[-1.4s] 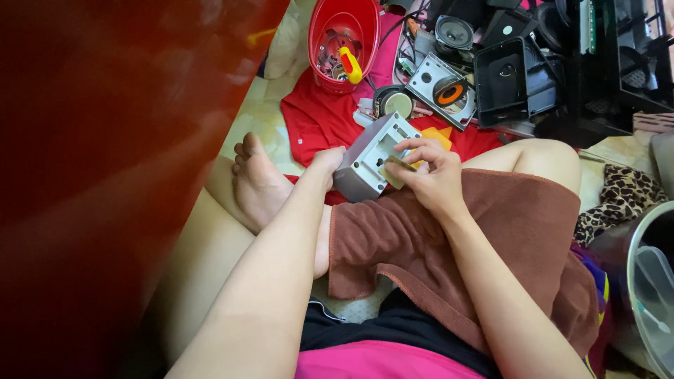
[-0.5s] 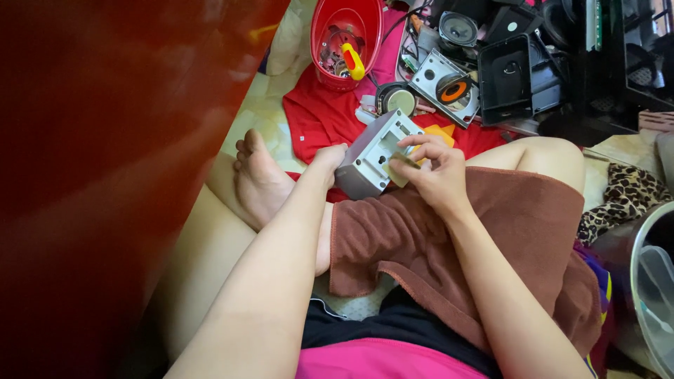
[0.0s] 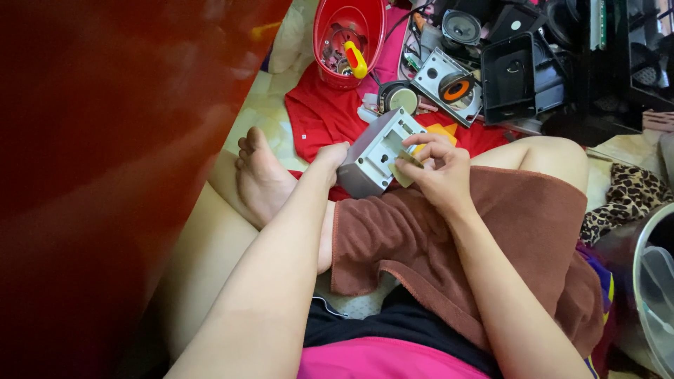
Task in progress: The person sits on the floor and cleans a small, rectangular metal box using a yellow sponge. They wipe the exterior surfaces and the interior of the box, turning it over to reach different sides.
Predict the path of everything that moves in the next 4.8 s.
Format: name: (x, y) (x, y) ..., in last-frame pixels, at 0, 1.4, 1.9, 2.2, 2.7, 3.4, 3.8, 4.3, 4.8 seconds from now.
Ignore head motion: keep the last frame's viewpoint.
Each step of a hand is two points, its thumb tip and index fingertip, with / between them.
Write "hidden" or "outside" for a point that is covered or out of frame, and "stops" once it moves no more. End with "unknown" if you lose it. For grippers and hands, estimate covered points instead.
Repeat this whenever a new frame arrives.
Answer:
small silver-gray rectangular box: (380, 153) (380, 155) (379, 155) (379, 153) (380, 153) (381, 145) (378, 142) (396, 138) (396, 138)
thin yellowish sponge pad: (405, 168) (411, 163) (403, 164) (405, 160) (405, 161) (395, 156) (389, 143) (381, 167) (375, 161)
left hand: (349, 143)/(337, 153) (348, 144)/(337, 154) (348, 144)/(337, 154) (347, 144)/(337, 154) (347, 142)/(338, 151) (377, 157)/(361, 140) (383, 193)/(354, 141) (382, 155)/(376, 150) (369, 143)/(363, 147)
right hand: (398, 163)/(409, 168) (403, 166)/(415, 170) (391, 162)/(405, 166) (390, 157)/(399, 145) (386, 165)/(394, 152) (387, 154)/(394, 146) (384, 143)/(393, 129) (377, 167)/(385, 153) (388, 154)/(395, 149)

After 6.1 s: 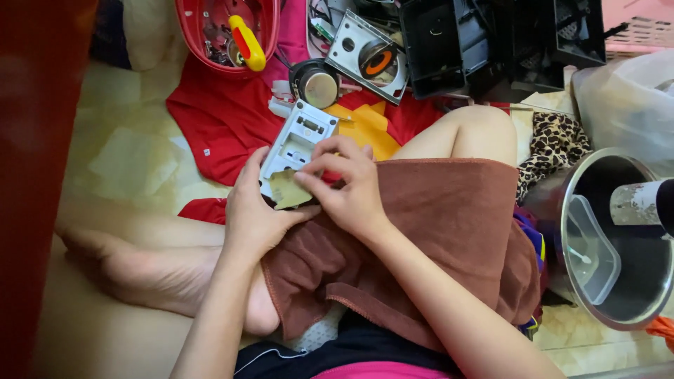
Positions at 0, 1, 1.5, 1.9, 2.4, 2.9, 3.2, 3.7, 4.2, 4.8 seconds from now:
small silver-gray rectangular box: (296, 154) (296, 161) (288, 162) (288, 159) (290, 161) (290, 159) (286, 160) stops
thin yellowish sponge pad: (288, 188) (300, 173) (292, 176) (292, 186) (292, 170) (287, 170) (278, 187) (286, 171) (283, 178) (292, 170)
left hand: (320, 214)/(268, 150) (315, 214)/(268, 153) (310, 212)/(265, 152) (310, 209)/(264, 151) (308, 210)/(262, 151) stops
right hand: (296, 174)/(302, 175) (312, 163)/(319, 160) (304, 168)/(311, 167) (304, 173)/(310, 174) (308, 160)/(313, 158) (303, 166)/(307, 158) (289, 179)/(294, 169) (299, 167)/(302, 162) (298, 171)/(302, 165) (305, 162)/(308, 158)

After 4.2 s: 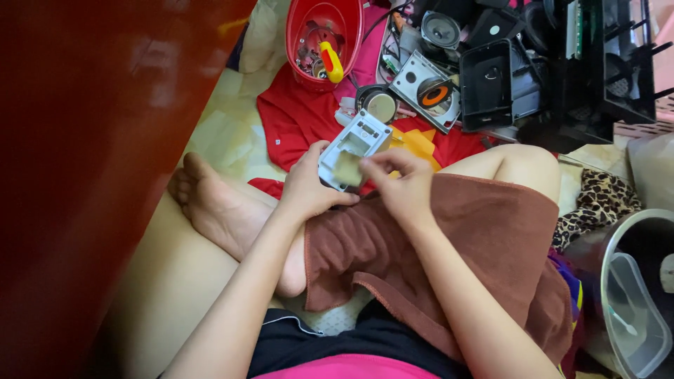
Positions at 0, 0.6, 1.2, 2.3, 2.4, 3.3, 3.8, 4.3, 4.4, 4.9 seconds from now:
thin yellowish sponge pad: (349, 168) (358, 162) (352, 163) (348, 169) (348, 168) (343, 164) (347, 164) (374, 128) (394, 119) (385, 121)
right hand: (363, 165)/(367, 160) (370, 158)/(374, 154) (366, 160)/(370, 155) (362, 165)/(366, 161) (361, 163)/(366, 160) (355, 164)/(361, 158) (360, 160)/(367, 156) (385, 131)/(389, 127) (406, 121)/(410, 120) (399, 126)/(403, 122)

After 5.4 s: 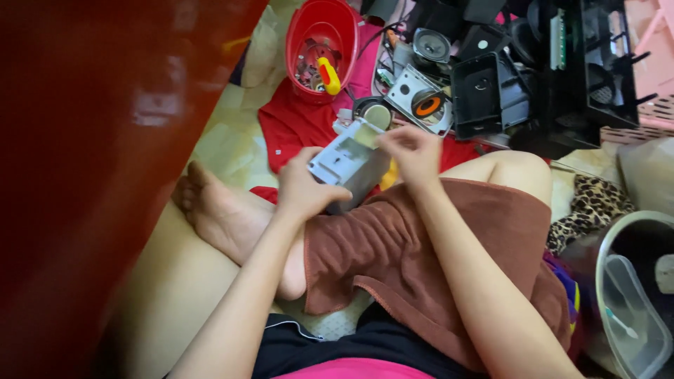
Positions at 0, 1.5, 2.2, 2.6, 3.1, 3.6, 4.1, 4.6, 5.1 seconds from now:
small silver-gray rectangular box: (351, 163) (339, 157) (341, 158) (341, 157) stops
thin yellowish sponge pad: (366, 136) (362, 155) (370, 153) (374, 153) (363, 164) (355, 174) (355, 171) (362, 166) (371, 152)
left hand: (349, 192)/(328, 154) (332, 146)/(307, 149) (336, 146)/(308, 147) (335, 146)/(309, 148) (335, 147)/(308, 148) (336, 147)/(309, 147) (334, 145)/(308, 146) stops
right hand: (375, 142)/(381, 136) (367, 151)/(374, 148) (378, 152)/(384, 148) (384, 152)/(388, 148) (373, 160)/(377, 152) (363, 167)/(367, 163) (366, 166)/(369, 159) (370, 161)/(376, 159) (384, 150)/(386, 145)

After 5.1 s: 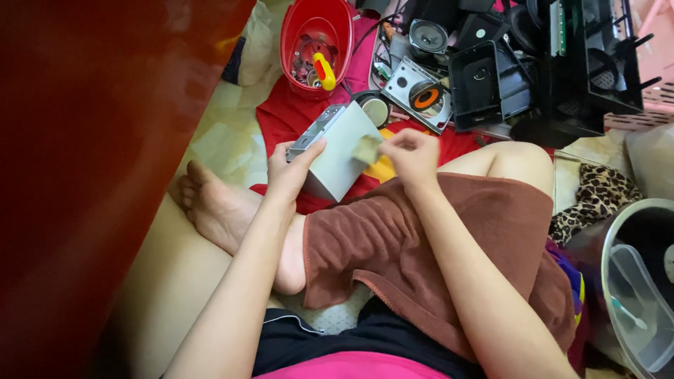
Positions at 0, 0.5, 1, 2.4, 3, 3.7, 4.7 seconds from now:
thin yellowish sponge pad: (368, 149) (373, 142) (367, 149) (356, 165) (352, 175) (358, 153) (364, 144)
right hand: (380, 147)/(382, 142) (387, 142)/(390, 137) (379, 147)/(382, 142) (366, 158)/(368, 153) (361, 167)/(362, 161) (370, 151)/(373, 146) (376, 146)/(378, 143)

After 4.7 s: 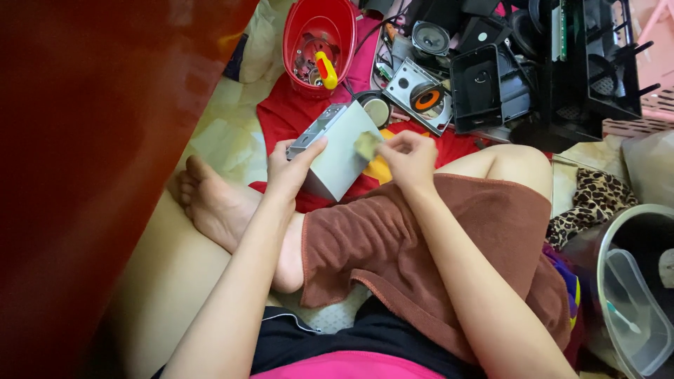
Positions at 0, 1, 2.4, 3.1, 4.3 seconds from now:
thin yellowish sponge pad: (368, 145) (363, 156) (368, 147) (363, 150) (355, 171)
right hand: (379, 148)/(381, 145) (377, 155)/(378, 152) (379, 150)/(382, 144) (375, 152)/(378, 147) (366, 170)/(368, 167)

